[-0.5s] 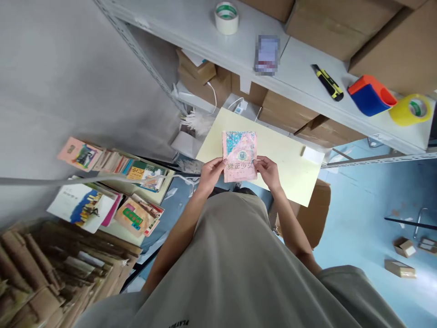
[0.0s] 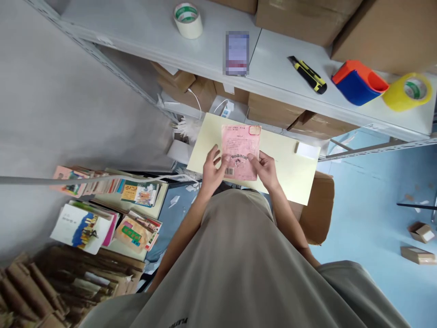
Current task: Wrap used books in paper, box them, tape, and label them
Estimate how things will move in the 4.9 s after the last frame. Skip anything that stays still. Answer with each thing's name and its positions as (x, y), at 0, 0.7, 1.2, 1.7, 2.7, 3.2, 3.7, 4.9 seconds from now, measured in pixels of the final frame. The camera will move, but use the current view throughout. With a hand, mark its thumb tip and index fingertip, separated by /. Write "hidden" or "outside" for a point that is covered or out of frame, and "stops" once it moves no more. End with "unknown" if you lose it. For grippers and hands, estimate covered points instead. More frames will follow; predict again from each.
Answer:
pink paperback book: (240, 152) (241, 142) (237, 148) (232, 156) (228, 154) (232, 148) (252, 151) (222, 146)
left hand: (233, 157)/(230, 149) (244, 155)/(243, 151) (222, 150)/(223, 148) (221, 156)/(218, 159) (217, 149)/(214, 163) (228, 152)/(224, 142) (253, 166)/(258, 164) (214, 151)/(213, 150)
right hand: (248, 154)/(245, 160) (239, 154)/(240, 145) (251, 151)/(245, 151) (249, 156)/(248, 156) (246, 150)/(248, 160) (242, 153)/(244, 154) (237, 153)/(235, 154) (233, 149)/(234, 152)

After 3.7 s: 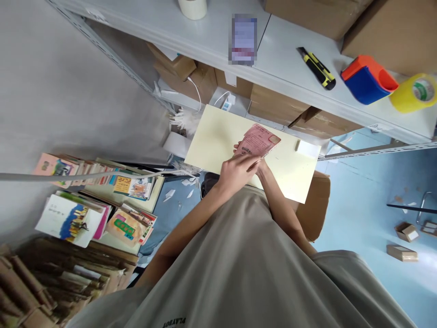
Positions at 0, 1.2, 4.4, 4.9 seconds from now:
pink paperback book: (256, 146) (224, 144) (220, 123) (220, 123)
left hand: (255, 162)/(260, 160) (213, 145)/(212, 143) (157, 131)/(157, 132) unknown
right hand: (239, 148)/(235, 148) (233, 143)/(234, 147) (156, 122)/(164, 125) (177, 117)/(173, 113)

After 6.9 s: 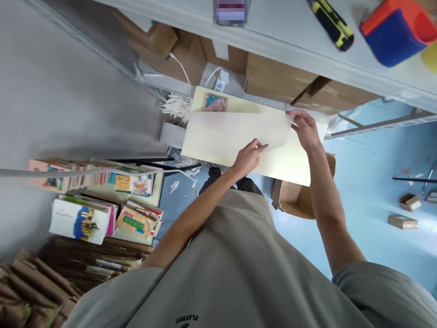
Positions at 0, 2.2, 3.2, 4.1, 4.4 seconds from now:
pink paperback book: (215, 104) (218, 103) (247, 144) stops
translucent white wrapping sheet: (236, 134) (235, 143) (228, 138) (232, 136) (232, 138)
left hand: (254, 153)/(267, 146) (208, 104)/(208, 104) (239, 141)/(236, 144) stops
right hand: (296, 113)/(290, 117) (220, 129)/(218, 139) (262, 149)/(260, 152) (239, 148)/(237, 151) (252, 145)/(249, 144)

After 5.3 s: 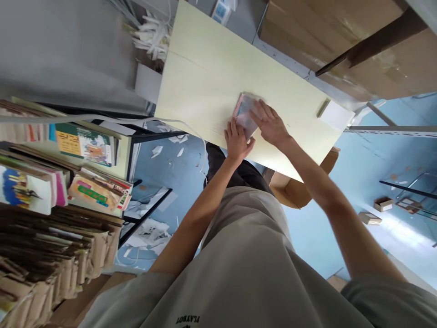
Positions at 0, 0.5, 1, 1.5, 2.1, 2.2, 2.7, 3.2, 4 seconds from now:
pink paperback book: (247, 115) (244, 119) (227, 110) (220, 114) stops
translucent white wrapping sheet: (236, 108) (234, 112) (221, 105) (216, 111) stops
yellow and black utility knife: outside outside outside outside outside outside outside outside (222, 114)
left hand: (252, 138)/(245, 127) (249, 142)/(244, 129) (222, 133)/(224, 138) (215, 132)/(216, 139) (200, 105)/(211, 96) (215, 93)/(228, 85) outside (241, 56)/(251, 48) (198, 114)/(206, 103)
right hand: (254, 123)/(248, 116) (252, 118)/(251, 118) (221, 93)/(225, 83) (217, 90)/(213, 76) (216, 113)/(220, 99) (225, 104)/(231, 89) outside outside (219, 125)/(226, 115)

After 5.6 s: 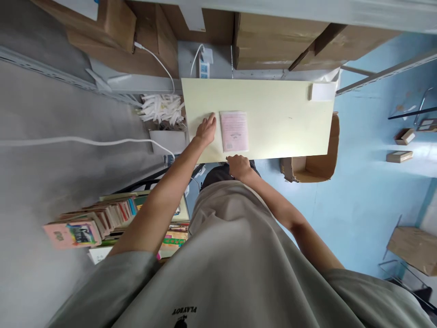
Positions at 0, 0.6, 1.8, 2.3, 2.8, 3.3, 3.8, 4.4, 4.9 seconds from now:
pink paperback book: (235, 131) (235, 131) (235, 130) (243, 131) (243, 131) (309, 93) (297, 91) (308, 99) (339, 101)
translucent white wrapping sheet: (234, 131) (261, 133) (241, 129) (248, 130) (247, 131) (368, 78) (338, 82) (359, 91) (436, 89)
yellow and black utility knife: hidden (354, 1) outside stops
left hand: (218, 133)/(216, 118) (323, 40)/(329, 11) (229, 139)/(223, 130) (239, 138)/(235, 130) (231, 136)/(227, 128) (259, 93)/(265, 105) (280, 103)/(267, 111) (269, 104)/(256, 95) (292, 104)/(268, 113)

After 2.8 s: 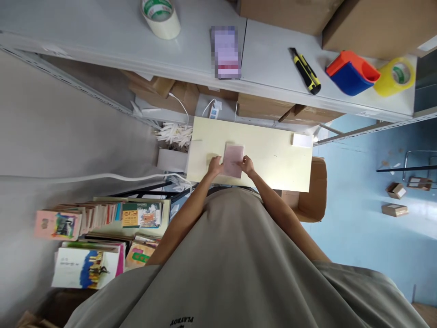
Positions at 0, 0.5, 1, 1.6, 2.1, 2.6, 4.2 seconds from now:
pink paperback book: (233, 160) (266, 141) (261, 139) (264, 144) (272, 149) (265, 152) (200, 135)
translucent white wrapping sheet: (233, 160) (270, 139) (267, 138) (273, 145) (286, 149) (273, 153) (198, 134)
left hand: (224, 163)/(223, 157) (234, 137)/(245, 143) (251, 144)/(246, 148) (244, 143)/(239, 136) (250, 146)/(241, 150) (255, 153)/(246, 144) unknown
right hand: (233, 161)/(241, 160) (271, 147)/(273, 137) (265, 140)/(272, 138) (274, 141)/(270, 153) (280, 144)/(267, 151) (267, 147)/(270, 159) (213, 145)/(216, 141)

